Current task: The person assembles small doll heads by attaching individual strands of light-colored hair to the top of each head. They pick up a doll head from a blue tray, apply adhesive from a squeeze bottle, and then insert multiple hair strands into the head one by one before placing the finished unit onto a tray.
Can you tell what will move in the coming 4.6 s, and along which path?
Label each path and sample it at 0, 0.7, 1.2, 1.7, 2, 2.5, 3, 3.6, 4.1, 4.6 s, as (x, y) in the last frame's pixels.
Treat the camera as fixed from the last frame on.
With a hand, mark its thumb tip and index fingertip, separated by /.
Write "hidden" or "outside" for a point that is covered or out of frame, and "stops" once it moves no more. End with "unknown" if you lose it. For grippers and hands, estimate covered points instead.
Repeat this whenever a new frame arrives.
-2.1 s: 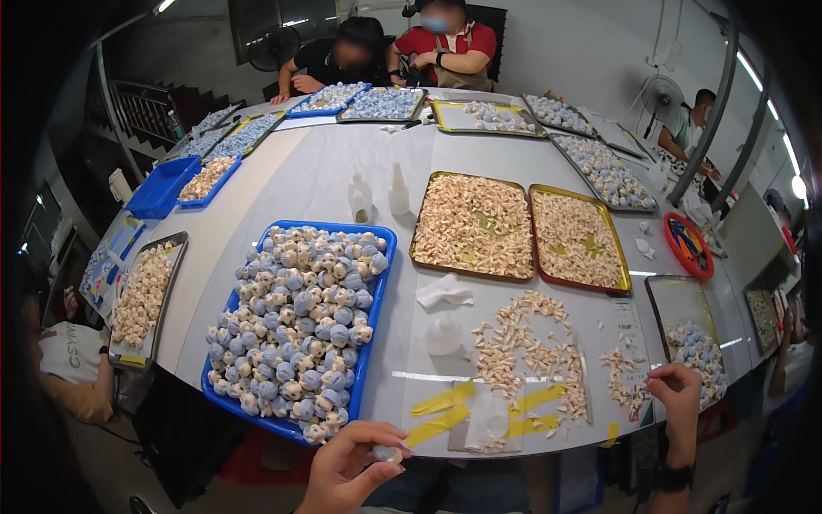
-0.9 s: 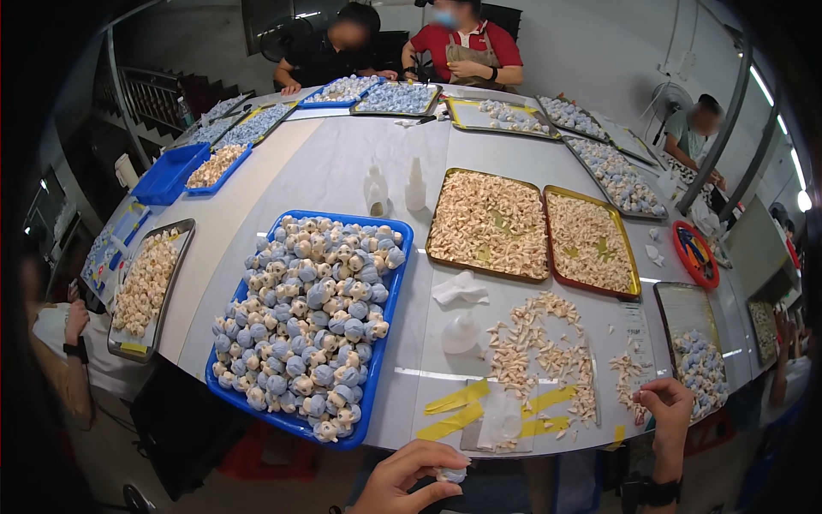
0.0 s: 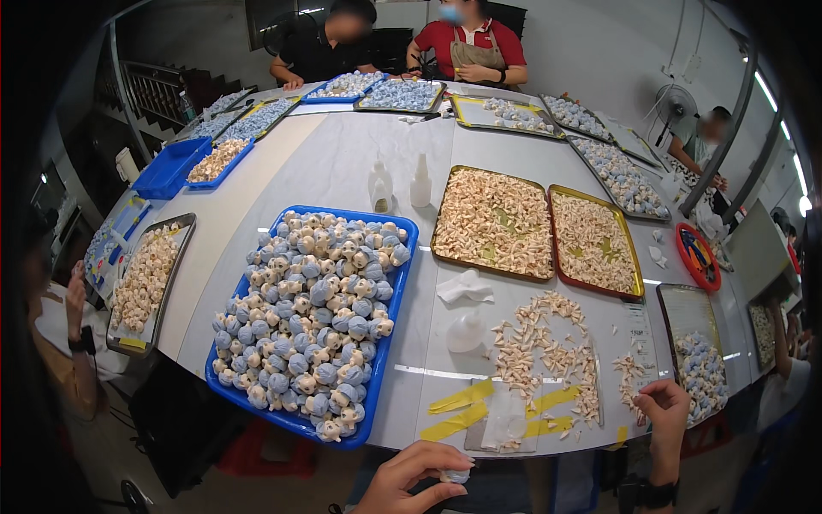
blue-haired doll head: (455, 475) (455, 467) (462, 469) (463, 464) (469, 467) (494, 482) (460, 465) stops
small pointed cream doll ear: (635, 397) (642, 395) (568, 421) (526, 418) (519, 419) (504, 489) (473, 472) (459, 466) (449, 464) hidden
small pointed cream doll ear: hidden hidden hidden hidden hidden hidden hidden hidden (592, 388) (587, 406)
left hand: (461, 489)/(466, 466) (455, 484)/(462, 458) (460, 488)/(465, 456) (471, 482)/(465, 451) (481, 486)/(474, 451) (502, 508)/(494, 467) (485, 492)/(460, 449) (482, 487)/(459, 440) (478, 492)/(458, 448) (478, 492)/(463, 474)
right hand: (640, 400)/(645, 395) (646, 398)/(652, 394) (575, 418)/(578, 411) (541, 419)/(539, 408) (536, 419)/(538, 408) (499, 488)/(516, 479) (578, 427)/(591, 416) (574, 385)/(579, 382) (600, 390)/(596, 377) (590, 413)/(595, 400)

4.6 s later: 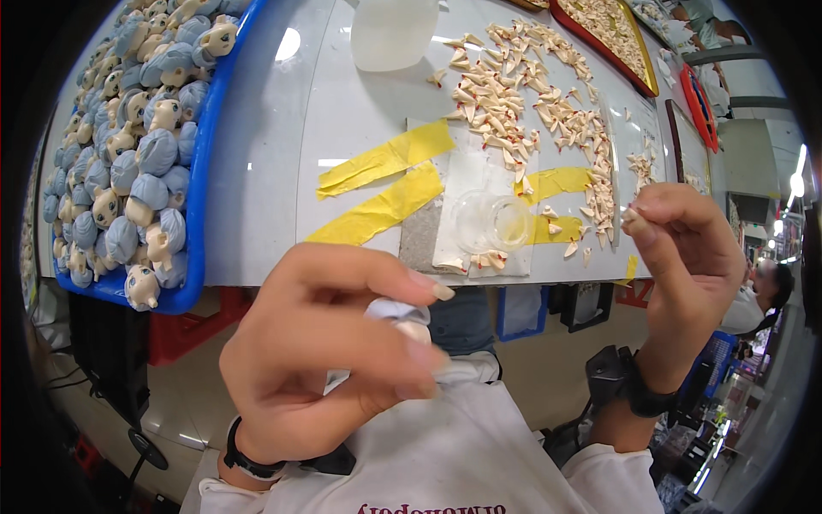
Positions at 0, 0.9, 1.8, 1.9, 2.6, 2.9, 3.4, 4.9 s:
blue-haired doll head: (399, 321) (429, 349) (461, 366) (496, 365) (697, 235) hidden hidden hidden
small pointed cream doll ear: (629, 216) (569, 296) (490, 369) hidden hidden hidden hidden hidden
left hand: (442, 399)/(403, 365) (458, 445)/(406, 296) (474, 382)/(478, 339) (484, 383)/(512, 360) unknown
right hand: (633, 230)/(648, 209) (545, 312)/(580, 291) (497, 440)/(566, 326) (469, 447)/(490, 310) (696, 241)/(699, 226) (678, 208)/(681, 189) (660, 194)/(666, 188) (716, 258)/(725, 248)

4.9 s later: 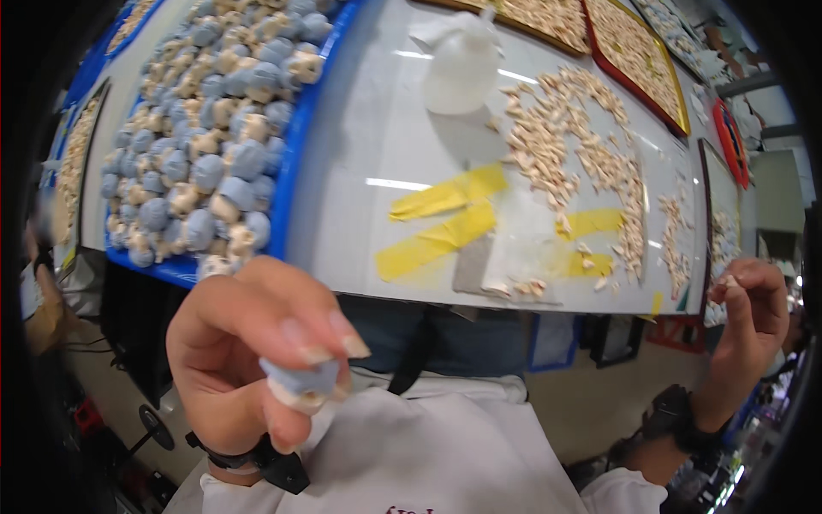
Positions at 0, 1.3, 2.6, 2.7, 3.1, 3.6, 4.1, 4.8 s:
blue-haired doll head: (302, 382) (463, 340) (422, 330) (431, 335) (456, 346) (465, 336) (481, 345) (509, 365)
small pointed cream doll ear: (727, 281) (579, 278) (411, 333) (423, 340) (429, 338) hidden hidden hidden
small pointed cream doll ear: hidden hidden (616, 247) (615, 250) (658, 220) (613, 262) (561, 266) (525, 371)
left hand: (336, 441)/(280, 336) (487, 389)/(471, 319) (463, 418)/(406, 288) (475, 409)/(411, 287) (510, 406)/(441, 316) (488, 427)/(443, 345) (509, 408)/(465, 301) (521, 417)/(498, 324)
right hand: (729, 291)/(739, 281) (582, 288)/(606, 264) (630, 256)/(636, 244) (630, 252)/(636, 245) (666, 238)/(666, 221) (614, 272)/(633, 254) (586, 270)/(590, 259) (530, 367)/(553, 368)

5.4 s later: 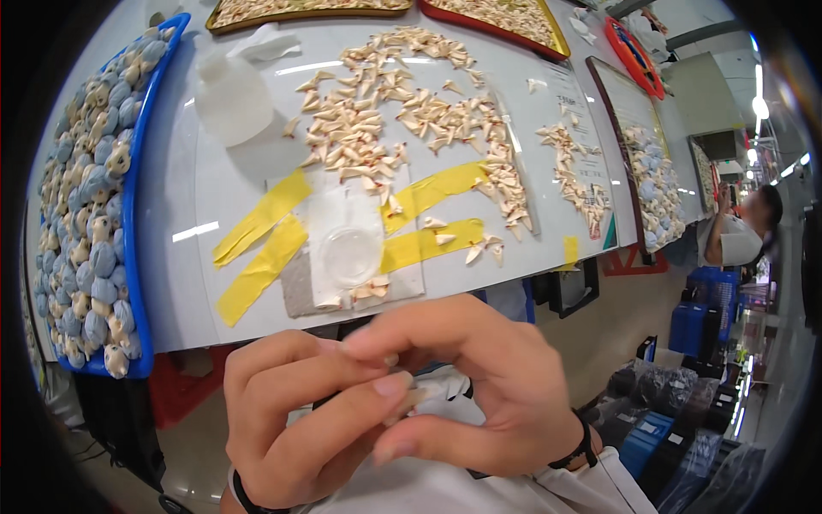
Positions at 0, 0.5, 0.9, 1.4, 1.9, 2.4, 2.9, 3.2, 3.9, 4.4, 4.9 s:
blue-haired doll head: (403, 401) (653, 200) (665, 202) hidden hidden hidden hidden hidden hidden hidden hidden
right hand: (395, 457)/(388, 339) (654, 198)/(654, 184) (663, 203)/(667, 184) (653, 201)/(654, 188) (644, 201)/(645, 192) (601, 188)/(602, 174) (611, 202)/(612, 196) (612, 212)/(613, 206) (625, 213)/(623, 205) (618, 213)/(615, 206) (604, 214)/(602, 208)

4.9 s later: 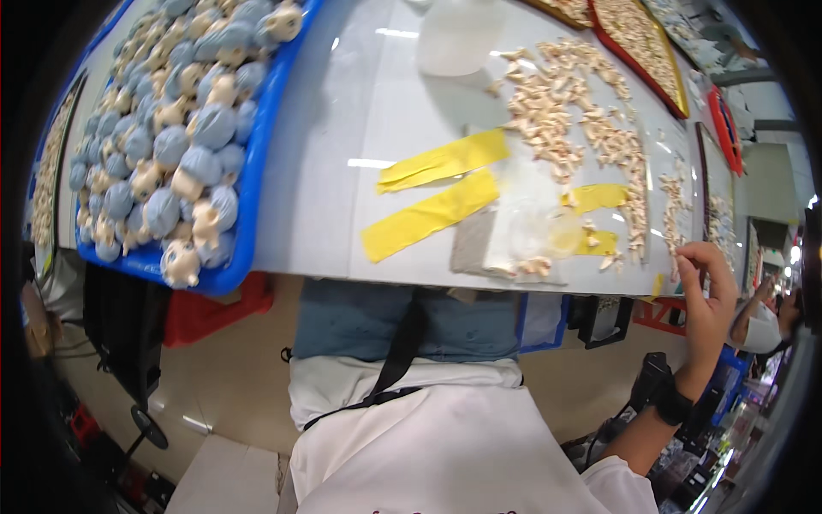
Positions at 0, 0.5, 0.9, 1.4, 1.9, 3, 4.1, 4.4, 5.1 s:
blue-haired doll head: hidden hidden hidden hidden hidden (455, 323) (523, 388) (444, 354) (466, 341)
small pointed cream doll ear: hidden hidden hidden hidden hidden (595, 236) (546, 381) (469, 362) hidden
left hand: (311, 443)/(315, 449) (157, 365)/(164, 362) (187, 170)/(188, 92) (210, 163)/(203, 114) (129, 144)/(120, 150) (480, 388)/(458, 292) (518, 392)/(521, 340) (495, 397)/(470, 316) (494, 405)/(467, 336)
right hand: (688, 263)/(688, 257) (684, 238)/(687, 226) (677, 228)/(682, 222) (705, 229)/(707, 223) (715, 242)/(716, 235) (610, 241)/(624, 224) (550, 353)/(572, 367) (652, 241)/(670, 224) (682, 243)/(683, 229)

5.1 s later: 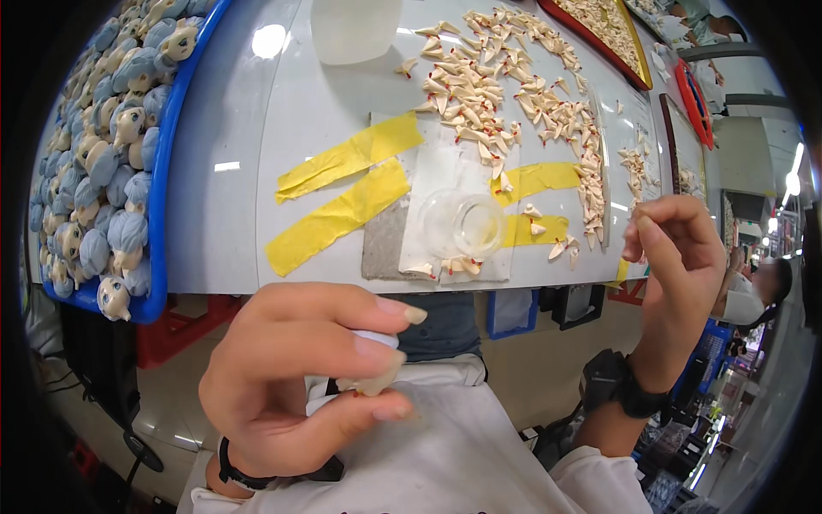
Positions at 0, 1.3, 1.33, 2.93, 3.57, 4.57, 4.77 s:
blue-haired doll head: (372, 360) (385, 350) (385, 352) (690, 221) hidden hidden hidden
small pointed cream doll ear: (635, 218) (473, 363) (460, 369) hidden hidden hidden hidden
left hand: (419, 424)/(364, 359) (435, 429)/(377, 286) (433, 435)/(376, 290) (76, 163)/(82, 107) (68, 167)/(76, 130) (72, 197)/(66, 151) (68, 169)/(65, 132)
right hand: (645, 222)/(645, 207) (484, 345)/(515, 332) (471, 356)/(499, 346) (686, 223)/(690, 208) (655, 222)/(660, 218) (657, 219)/(659, 213) (672, 212)/(671, 209)

